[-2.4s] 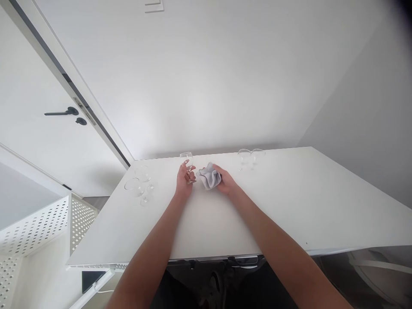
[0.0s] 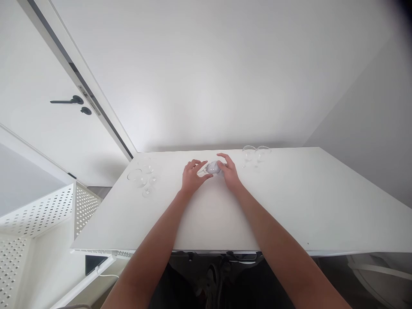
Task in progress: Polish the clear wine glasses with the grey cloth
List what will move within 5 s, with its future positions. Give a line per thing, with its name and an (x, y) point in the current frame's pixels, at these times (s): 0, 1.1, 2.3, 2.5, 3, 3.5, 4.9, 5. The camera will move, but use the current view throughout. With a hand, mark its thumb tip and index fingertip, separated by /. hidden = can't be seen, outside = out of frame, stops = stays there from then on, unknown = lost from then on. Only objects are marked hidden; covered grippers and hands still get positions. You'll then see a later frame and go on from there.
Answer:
left hand: (211, 175)/(208, 163) (189, 164)/(190, 171) (192, 164)/(190, 170) unknown
right hand: (218, 161)/(218, 156) (215, 167)/(212, 159) (215, 167)/(214, 157) (213, 172)/(211, 157) (215, 167)/(214, 156) (213, 170)/(217, 152) (211, 176)/(209, 158) (210, 175)/(209, 157)

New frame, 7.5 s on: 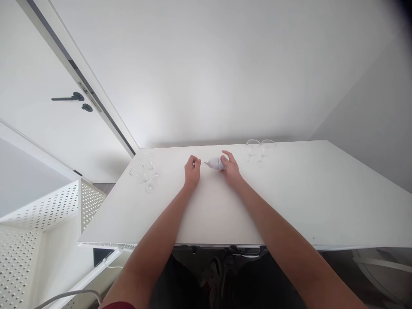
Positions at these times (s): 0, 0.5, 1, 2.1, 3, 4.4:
clear wine glass: (213, 164) (216, 162) (225, 161) (220, 159) (221, 162) (218, 159)
grey cloth: (218, 164) (220, 161) (230, 158) (220, 156) stops
left hand: (198, 161)/(195, 166) (203, 163)/(200, 169) (216, 172)/(218, 176) (214, 167)/(214, 173) (215, 168)/(215, 177) (212, 165)/(211, 166)
right hand: (222, 155)/(220, 150) (223, 155)/(225, 148) (233, 152)/(234, 147) (228, 157)/(225, 153) (233, 150)/(221, 150) (233, 149)/(221, 149)

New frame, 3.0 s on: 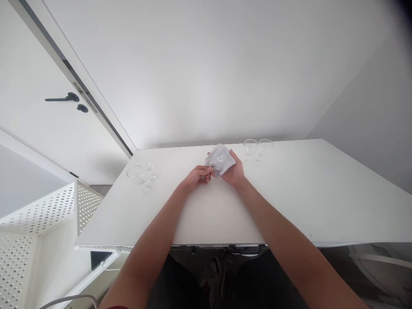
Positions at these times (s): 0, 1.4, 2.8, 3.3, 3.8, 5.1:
clear wine glass: (218, 161) (216, 159) (212, 159) (212, 159) (217, 158) (201, 155)
grey cloth: (221, 160) (218, 158) (214, 159) (215, 158) (218, 155) (208, 164)
left hand: (213, 168)/(213, 177) (210, 165)/(209, 166) (208, 163)/(210, 169) (208, 162)/(210, 171) (211, 165)/(210, 167) (204, 161)/(197, 163)
right hand: (230, 149)/(219, 150) (231, 149)/(218, 149) (222, 150)/(210, 151) (224, 148)/(212, 149) (226, 147)/(213, 147) (208, 159)/(202, 162)

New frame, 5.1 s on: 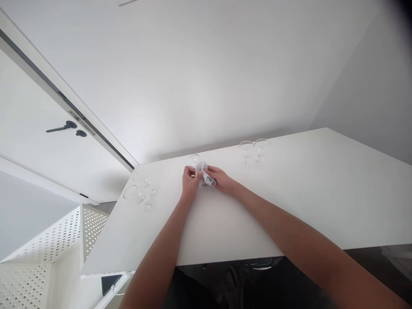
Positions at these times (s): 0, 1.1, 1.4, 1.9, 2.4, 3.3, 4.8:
clear wine glass: (198, 166) (192, 170) (193, 169) (192, 168) (193, 168) (192, 168) (195, 180)
left hand: (201, 171)/(195, 173) (189, 166)/(195, 165) (189, 166)/(196, 165) (189, 166)/(196, 165) (189, 166)/(196, 164) (189, 166)/(196, 165) (209, 176)/(206, 175)

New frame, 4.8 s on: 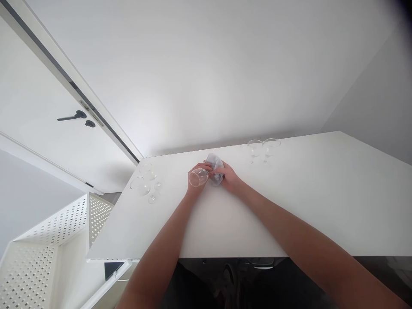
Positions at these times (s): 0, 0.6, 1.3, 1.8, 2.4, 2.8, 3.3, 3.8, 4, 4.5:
clear wine glass: (201, 176) (198, 174) (199, 173) (195, 170) (190, 163) (195, 163) (204, 162) (217, 161) (236, 163) (279, 162)
grey cloth: (215, 168) (215, 169) (216, 168) (215, 170) (220, 172) (211, 187) (210, 187) (217, 194) (237, 197) (276, 196)
left hand: (215, 172)/(212, 171) (212, 169)/(209, 170) (213, 170)/(210, 171) (208, 168)/(206, 169) (203, 166)/(200, 167) (206, 168)/(204, 167) (210, 172)/(208, 171) (211, 171)/(205, 164) (210, 169)/(201, 163) (206, 167)/(202, 168)
right hand: (213, 171)/(210, 164) (219, 170)/(209, 162) (220, 168)/(212, 161) (219, 170)/(211, 161) (226, 170)/(219, 160) (217, 184)/(201, 179) (214, 187)/(205, 182) (219, 192)/(214, 180) (239, 196)/(232, 183) (283, 196)/(271, 180)

